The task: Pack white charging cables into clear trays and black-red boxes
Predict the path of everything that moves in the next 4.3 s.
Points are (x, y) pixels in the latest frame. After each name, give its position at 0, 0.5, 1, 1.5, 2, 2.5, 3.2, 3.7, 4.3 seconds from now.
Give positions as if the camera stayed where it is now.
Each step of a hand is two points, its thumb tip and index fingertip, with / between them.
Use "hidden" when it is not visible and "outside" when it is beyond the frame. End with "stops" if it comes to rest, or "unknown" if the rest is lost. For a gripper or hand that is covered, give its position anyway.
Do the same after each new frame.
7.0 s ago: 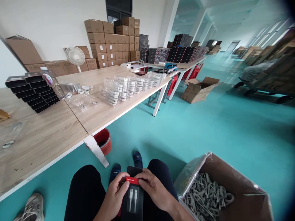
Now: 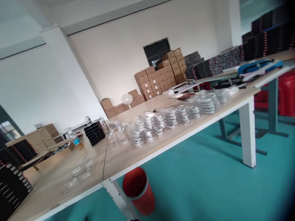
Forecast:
coiled white charging cable: hidden hidden (118, 166) (113, 150) (112, 150) (112, 150) (81, 144) (88, 141) (88, 139)
clear plastic tray: (74, 178) (73, 177) (89, 160) (92, 159) stops
clear plastic tray: (88, 166) (88, 166) (99, 154) stops

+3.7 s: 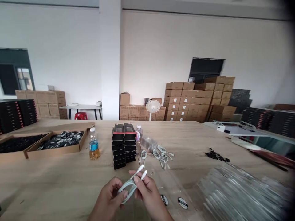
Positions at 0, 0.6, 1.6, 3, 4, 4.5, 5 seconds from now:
coiled white charging cable: (130, 187) (134, 187) (131, 188) (133, 186) (136, 197) (137, 190) (136, 187)
clear plastic tray: outside outside outside outside outside (121, 195) (121, 194)
left hand: (128, 187)/(122, 190) (126, 182)/(124, 201) (128, 183)/(130, 203) (124, 179)/(123, 182) (119, 189)/(115, 185) (110, 191)/(107, 196) (117, 176)/(116, 172)
right hand: (134, 173)/(129, 171) (150, 173)/(140, 173) (137, 179)/(134, 176) (129, 181)/(131, 190) (130, 180)/(132, 186) (130, 181)/(134, 190) (131, 183)/(133, 192)

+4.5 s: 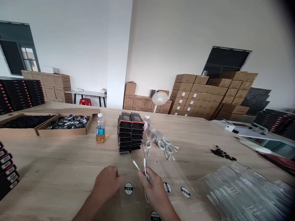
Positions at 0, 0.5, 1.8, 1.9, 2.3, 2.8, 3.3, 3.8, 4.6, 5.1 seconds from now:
coiled white charging cable: (146, 179) (144, 177) (138, 172) (137, 173) (130, 175) (126, 176) (123, 176) (128, 178) (124, 180) (121, 181)
clear plastic tray: (128, 181) (129, 181) (127, 176) (126, 176) (122, 173) (120, 172) (118, 172) (121, 170) (120, 173) (118, 173)
left hand: (118, 177)/(116, 181) (126, 165)/(124, 160) (126, 165)/(124, 162) (127, 165)/(125, 162) (125, 161)/(124, 163) (121, 158)/(117, 162) (119, 158)/(115, 162) (117, 155)/(116, 158) (120, 155)/(120, 154) (123, 157)/(121, 161)
right hand: (139, 170)/(142, 179) (139, 172)/(141, 180) (135, 169)/(136, 175) (134, 170)/(134, 176) (130, 172)/(128, 177) (126, 175)/(123, 179) (124, 174)/(122, 178) (128, 168)/(127, 168) (129, 168)/(127, 172) (125, 171)/(125, 180)

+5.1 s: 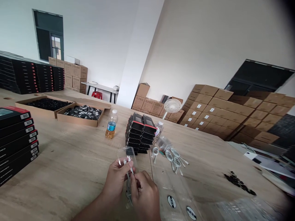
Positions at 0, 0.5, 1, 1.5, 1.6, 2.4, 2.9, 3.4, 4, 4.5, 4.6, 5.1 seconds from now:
coiled white charging cable: (129, 184) (127, 174) (129, 189) (130, 190) (133, 188) (140, 177) (139, 186) (139, 196) (144, 198) (149, 203) (150, 202) (143, 190)
clear plastic tray: (128, 175) (124, 170) (128, 178) (129, 179) (131, 178) (142, 172) (141, 179) (141, 189) (147, 191) (152, 196) (153, 196) (146, 186)
black-red retail box: (137, 118) (137, 118) (137, 118) (137, 118) (137, 118) (137, 118) (137, 118) (137, 118) (137, 118) (113, 129) (113, 147) (123, 194)
left hand: (134, 161)/(131, 163) (122, 151)/(120, 154) (133, 160)/(130, 164) (132, 160)/(130, 163) (134, 163)/(132, 161) (142, 191)/(143, 163) (142, 181)/(140, 178) (144, 188)/(140, 187) (136, 127)/(133, 131) (108, 123)/(113, 118) (105, 136)/(110, 132) (125, 164)/(128, 162)
right hand: (133, 175)/(132, 184) (134, 181)/(134, 167) (132, 179)/(131, 175) (132, 177)/(131, 169) (135, 176)/(133, 168) (141, 172)/(145, 164) (140, 180)/(142, 176) (151, 173)/(151, 166) (164, 171)/(161, 163) (168, 173)/(164, 164) (168, 173)/(164, 165) (164, 172)/(163, 166)

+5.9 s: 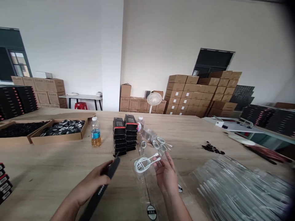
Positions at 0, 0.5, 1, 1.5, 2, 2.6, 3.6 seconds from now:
coiled white charging cable: (145, 163) (145, 171) (129, 190) (127, 187) (124, 199) (126, 203) (126, 179)
black-red retail box: (101, 189) (124, 200) (128, 193) (126, 192) (122, 198) (125, 200) (123, 186)
left hand: (108, 181)/(118, 168) (125, 191)/(141, 190) (128, 176)/(131, 175) (124, 169)/(125, 163) (126, 174)/(128, 175) (128, 179)/(130, 169) (122, 175)/(119, 155)
right hand: (160, 155)/(165, 151) (161, 156)/(162, 149) (134, 172)/(132, 163) (136, 165)/(132, 165) (134, 168)/(136, 177) (134, 173)/(136, 177) (136, 171)/(137, 167)

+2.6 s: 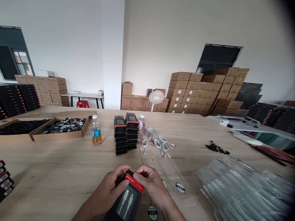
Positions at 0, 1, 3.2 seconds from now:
coiled white charging cable: (126, 204) (125, 179) hidden
black-red retail box: (125, 200) (123, 185) hidden
left hand: (128, 179)/(131, 169) (122, 174)/(119, 154) (85, 165)/(85, 153)
right hand: (134, 173)/(136, 177) (136, 171)/(138, 166) (163, 159)/(159, 156)

